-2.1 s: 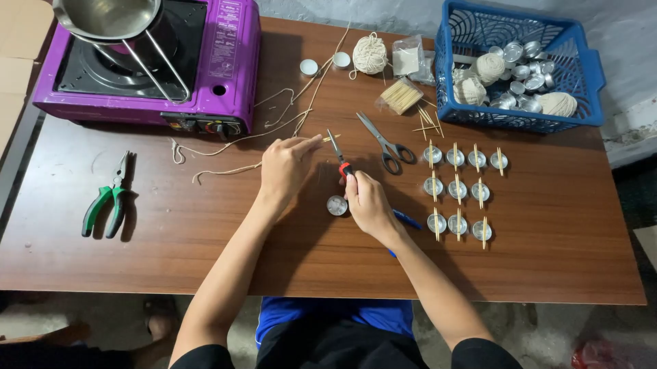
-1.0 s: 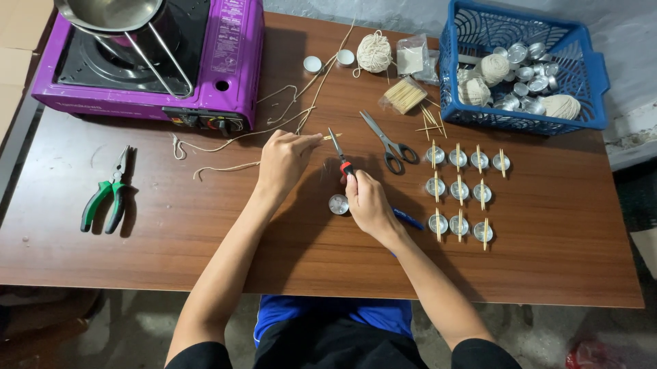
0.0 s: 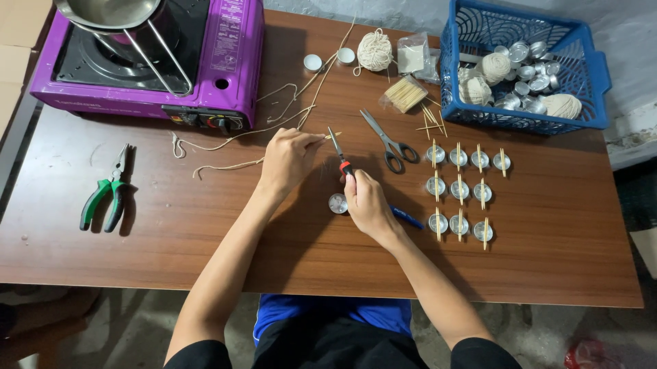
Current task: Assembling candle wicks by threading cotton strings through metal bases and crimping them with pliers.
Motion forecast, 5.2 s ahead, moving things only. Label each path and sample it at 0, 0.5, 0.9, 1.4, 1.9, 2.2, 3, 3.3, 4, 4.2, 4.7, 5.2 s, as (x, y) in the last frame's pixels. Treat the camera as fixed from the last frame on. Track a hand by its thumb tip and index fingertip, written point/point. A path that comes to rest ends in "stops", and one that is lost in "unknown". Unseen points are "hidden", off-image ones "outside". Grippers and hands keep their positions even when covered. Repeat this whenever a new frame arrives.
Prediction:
red-handled pliers: (344, 163) (348, 161) (342, 161) (343, 163) (358, 150) (353, 151) (360, 155) stops
toothpick pair holding a wick: (326, 137) (326, 135) (325, 136) (327, 137) (321, 131) (324, 134) hidden hidden (345, 157) (346, 162) (344, 201) (338, 213)
left hand: (320, 143)/(322, 141) (320, 142)/(321, 140) (320, 142)/(321, 140) (319, 143)/(321, 140) (314, 141)/(315, 133) (318, 143)/(320, 133) (334, 161)/(333, 151) (335, 159)/(335, 148) (337, 162)/(337, 157) (338, 164)/(340, 159) (340, 194)/(344, 189) (337, 197)/(340, 192)
right hand: (351, 177)/(344, 183) (355, 171)/(348, 183) (352, 172)/(347, 186) (353, 174)/(348, 186) (361, 161)/(369, 168) (350, 161)/(367, 156) (341, 156)/(338, 154) (341, 153)/(338, 152) (355, 159)/(353, 156) (359, 166)/(357, 162) (354, 218)/(350, 219) (343, 227)/(339, 229)

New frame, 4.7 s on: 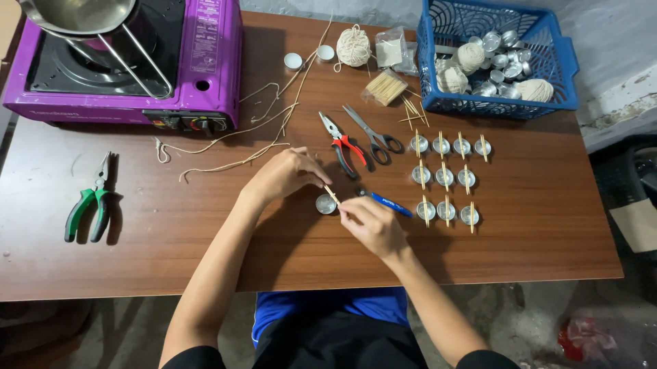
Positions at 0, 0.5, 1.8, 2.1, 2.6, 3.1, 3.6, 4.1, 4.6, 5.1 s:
toothpick pair holding a wick: (332, 195) (326, 207) (332, 209) (333, 209) (333, 210) (333, 208) (333, 208) (335, 207) (416, 179) (494, 172)
aluminium tealight cup: (325, 204) (325, 204) (325, 204) (325, 204) (325, 204) (333, 209) (333, 209) (335, 207) (416, 179) (494, 172)
left hand: (327, 188)/(330, 183) (325, 191)/(327, 187) (331, 196)/(331, 195) (330, 195)/(331, 199) (331, 193)/(334, 193) (316, 186)/(302, 168) (314, 182)/(301, 166) (315, 175)/(307, 163) (328, 166)/(317, 155) (319, 159)/(313, 147)
right hand: (343, 211)/(338, 211) (332, 219)/(328, 222) (336, 223)/(334, 226) (336, 225)/(335, 230) (333, 230)/(337, 227) (339, 226)/(339, 195) (338, 224)/(337, 200) (340, 220)/(340, 201) (424, 192)/(426, 171) (503, 186)/(508, 165)

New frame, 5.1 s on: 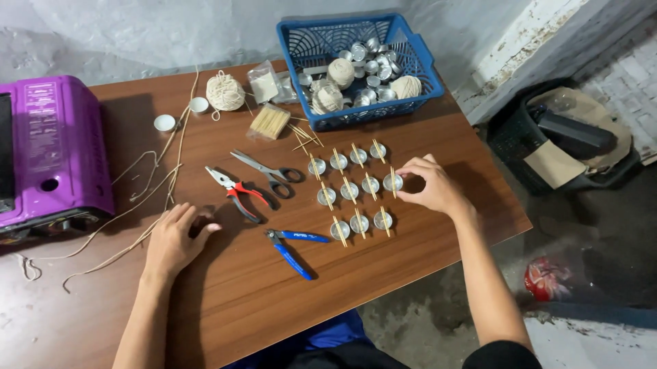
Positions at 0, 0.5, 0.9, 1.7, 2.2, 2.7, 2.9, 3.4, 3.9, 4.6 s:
aluminium tealight cup: hidden hidden hidden hidden (355, 80) (246, 241) (230, 265) (226, 278) (215, 267) (215, 267)
short wick with metal base: hidden hidden hidden hidden hidden hidden hidden hidden (189, 214) (218, 229)
left hand: (218, 226)/(207, 216) (224, 223)/(202, 216) (222, 229)/(201, 227) (211, 218)/(205, 223) (205, 206)/(192, 214) (183, 221)/(179, 213) (198, 253)/(186, 232) (202, 240)/(190, 233) (185, 224)/(182, 217) (219, 234)/(221, 226)
right hand: (399, 197)/(397, 176) (401, 195)/(396, 175) (419, 153)/(416, 141) (401, 75)/(385, 70) (353, 100)/(354, 63) (246, 258)/(236, 225) (230, 280)/(218, 256) (231, 290)/(219, 271) (239, 282)/(230, 262) (222, 233)/(218, 221)

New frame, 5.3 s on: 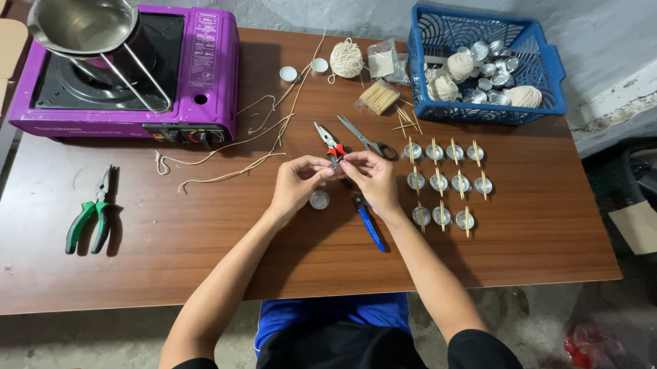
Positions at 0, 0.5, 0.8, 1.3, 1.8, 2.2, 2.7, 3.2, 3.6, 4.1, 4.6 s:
left hand: (335, 171)/(331, 161) (338, 173)/(335, 163) (334, 171)/(335, 165) (327, 167)/(328, 163) (329, 174)/(330, 167) (333, 178)/(324, 160) (337, 183)/(328, 151) (331, 173)/(318, 153) (336, 177)/(330, 157) stops
right hand: (342, 162)/(344, 155) (339, 164)/(343, 155) (339, 166)/(340, 154) (331, 172)/(332, 156) (336, 175)/(335, 168) (339, 178)/(336, 173) (337, 182)/(336, 172) (340, 177)/(339, 164) (345, 175)/(344, 168) (346, 167)/(344, 168) (341, 175)/(338, 169)

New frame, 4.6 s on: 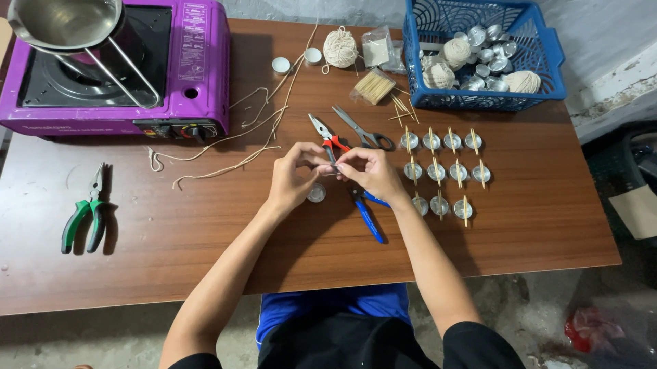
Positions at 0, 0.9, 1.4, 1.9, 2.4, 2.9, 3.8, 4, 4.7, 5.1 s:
blue-handled cutters: (368, 207) (368, 207) (368, 207) (367, 204) (359, 205) (355, 193) (352, 192) stops
short wick with metal base: (334, 168) (328, 159) (324, 151) (324, 147) (327, 151) (333, 159) stops
left hand: (331, 167)/(323, 150) (321, 160)/(328, 152) (318, 154)/(311, 136) (321, 153)/(317, 137) (327, 157)/(320, 141) (333, 161)/(327, 150) stops
right hand: (337, 167)/(334, 161) (343, 156)/(340, 158) (343, 156)/(340, 155) (367, 226)/(376, 196) (362, 225)/(365, 193) (361, 205)/(355, 200) (356, 200)/(349, 204) stops

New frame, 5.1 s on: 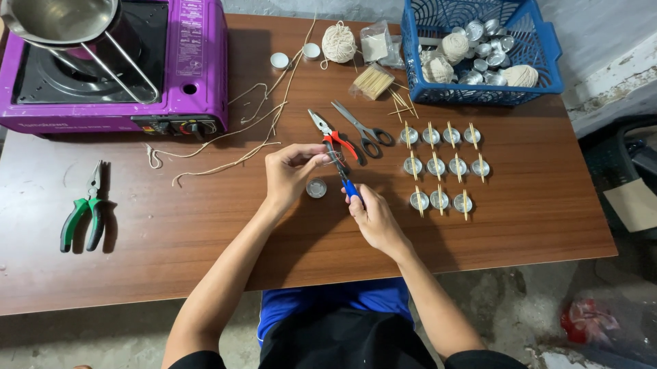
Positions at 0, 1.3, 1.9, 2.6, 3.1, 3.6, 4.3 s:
blue-handled cutters: (349, 187) (358, 189) (359, 192) (356, 193) (358, 202) stops
left hand: (330, 156)/(324, 144) (343, 170)/(338, 161) (329, 161)/(323, 148) (303, 153)/(289, 157) (302, 146)/(286, 146) (309, 149)/(302, 143) (336, 165)/(332, 163)
right hand: (353, 195)/(347, 197) (361, 201)/(358, 194) (363, 206)/(359, 196) (352, 202)/(364, 183) (383, 172)/(388, 170) (380, 167)/(385, 167) (335, 155)/(329, 161)

